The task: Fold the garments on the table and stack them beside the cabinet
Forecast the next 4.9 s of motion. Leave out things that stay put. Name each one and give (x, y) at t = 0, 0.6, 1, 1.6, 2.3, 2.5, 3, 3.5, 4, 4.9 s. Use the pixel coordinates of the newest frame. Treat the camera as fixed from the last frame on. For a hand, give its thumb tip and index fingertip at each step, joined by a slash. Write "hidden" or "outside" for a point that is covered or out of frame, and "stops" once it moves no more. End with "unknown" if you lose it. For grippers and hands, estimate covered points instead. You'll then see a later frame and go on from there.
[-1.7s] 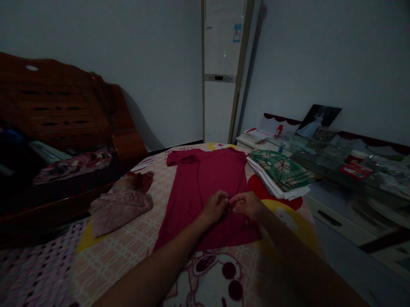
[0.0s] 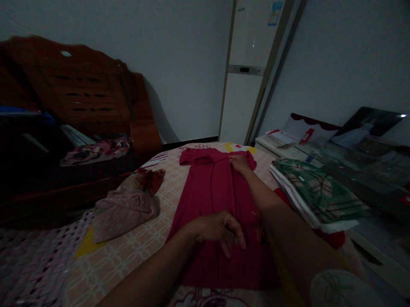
magenta short-sleeved shirt: (218, 196) (220, 197) (221, 203) (221, 203) (221, 203) (221, 203) (216, 207) (218, 206) (217, 204) (215, 204)
left hand: (239, 247)/(246, 250) (236, 273)/(239, 279) (217, 201)/(219, 193) (215, 202)/(216, 188) (215, 203)/(216, 188) (211, 198)/(214, 187) (181, 214)/(167, 226) (181, 239)/(171, 241) (168, 240)/(159, 242) (225, 260)/(242, 259)
right hand: (230, 161)/(225, 158) (248, 180)/(240, 174) (234, 210)/(232, 196) (232, 214)/(230, 196) (232, 213)/(231, 197) (232, 212)/(231, 196) (215, 260)/(214, 266) (217, 273)/(211, 274) (201, 281)/(197, 286) (253, 215)/(261, 223)

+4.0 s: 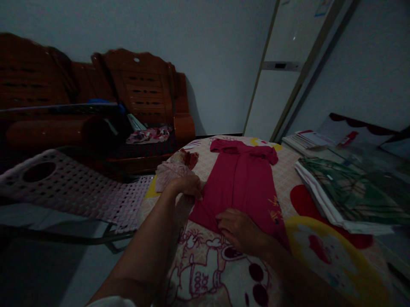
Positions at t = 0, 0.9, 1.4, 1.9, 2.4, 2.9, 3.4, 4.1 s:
magenta short-sleeved shirt: (241, 181) (239, 181) (242, 183) (242, 183) (243, 183) (243, 182) (242, 179) (242, 169)
left hand: (200, 200)/(195, 200) (243, 223)/(258, 226) (259, 237)/(266, 240) unknown
right hand: (223, 232)/(220, 235) (272, 197)/(278, 205) (279, 224)/(285, 227) (275, 229)/(280, 227) (253, 245)/(252, 236) (249, 237)/(242, 237) (264, 219)/(256, 220) (268, 170)/(261, 166)

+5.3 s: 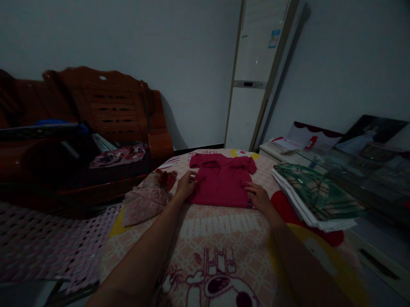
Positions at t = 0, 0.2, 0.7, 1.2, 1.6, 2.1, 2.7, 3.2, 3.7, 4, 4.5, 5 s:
magenta short-sleeved shirt: (222, 182) (223, 181) (223, 182) (223, 180) (227, 197) (228, 215) (224, 217) (223, 217) (222, 216) (223, 217) (227, 215) (227, 215)
left hand: (196, 182)/(198, 176) (195, 182)/(202, 179) (206, 203)/(213, 190) (203, 199)/(214, 195) (202, 215)/(205, 222) (216, 217)/(212, 224) (203, 186)/(199, 194) (203, 186)/(198, 193) (200, 186)/(197, 194) (201, 185)/(197, 194) (207, 167)/(209, 168) (208, 174)/(212, 173)
right hand: (250, 193)/(243, 190) (249, 189)/(247, 182) (238, 208)/(234, 199) (245, 203)/(237, 201) (252, 223)/(248, 226) (243, 227)/(242, 234) (237, 218)/(238, 224) (236, 216)/(237, 222) (236, 216)/(237, 222) (236, 215)/(237, 222) (254, 189)/(251, 188) (263, 184)/(259, 181)

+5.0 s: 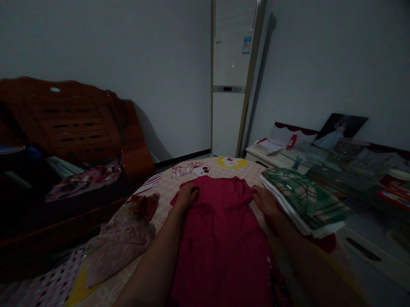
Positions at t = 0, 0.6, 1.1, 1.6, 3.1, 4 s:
left hand: (196, 191)/(200, 188) (192, 188)/(195, 183) (189, 185)/(191, 179) (191, 185)/(192, 179) (184, 182)/(181, 186) (183, 186)/(182, 184)
right hand: (254, 194)/(250, 191) (246, 182)/(241, 181) unknown

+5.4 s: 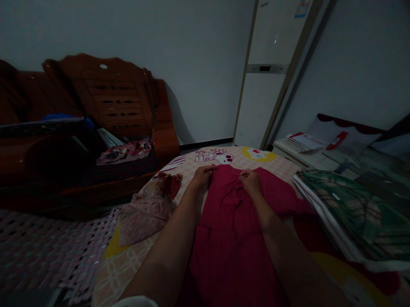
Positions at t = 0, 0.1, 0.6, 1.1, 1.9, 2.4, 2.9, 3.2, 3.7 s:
magenta short-sleeved shirt: (234, 229) (235, 228) (235, 228) (235, 229) (239, 232) (238, 233) (240, 234) (240, 235) (244, 236)
left hand: (211, 175)/(217, 170) (211, 175)/(218, 171) (212, 175)/(218, 173) (214, 177)/(219, 171) (215, 177)/(221, 171) (214, 176)/(219, 171) (235, 181)/(243, 176) (235, 180)/(242, 179) (239, 178)/(242, 177)
right hand: (240, 178)/(239, 177) (240, 178)/(239, 177) (240, 181)/(240, 180) (240, 176)/(241, 176) (235, 198)/(233, 198) (238, 221)/(236, 221) (236, 214)/(232, 206) (236, 214)/(230, 210) (234, 213)/(232, 212)

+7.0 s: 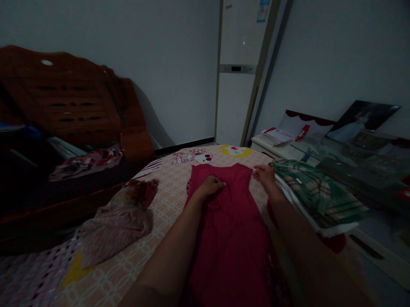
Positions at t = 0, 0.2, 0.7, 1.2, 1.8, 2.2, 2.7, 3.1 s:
left hand: (226, 185)/(220, 189) (225, 178)/(218, 175) (221, 186)/(228, 176) (219, 189)/(223, 184) (218, 190)/(222, 180) (216, 183)/(220, 182) stops
right hand: (256, 169)/(252, 167) (255, 172)/(250, 168) (251, 172)/(247, 172) (246, 166)/(243, 167) (244, 168)/(244, 167) (240, 174)/(240, 175) (228, 204)/(223, 204) (232, 208)/(227, 209)

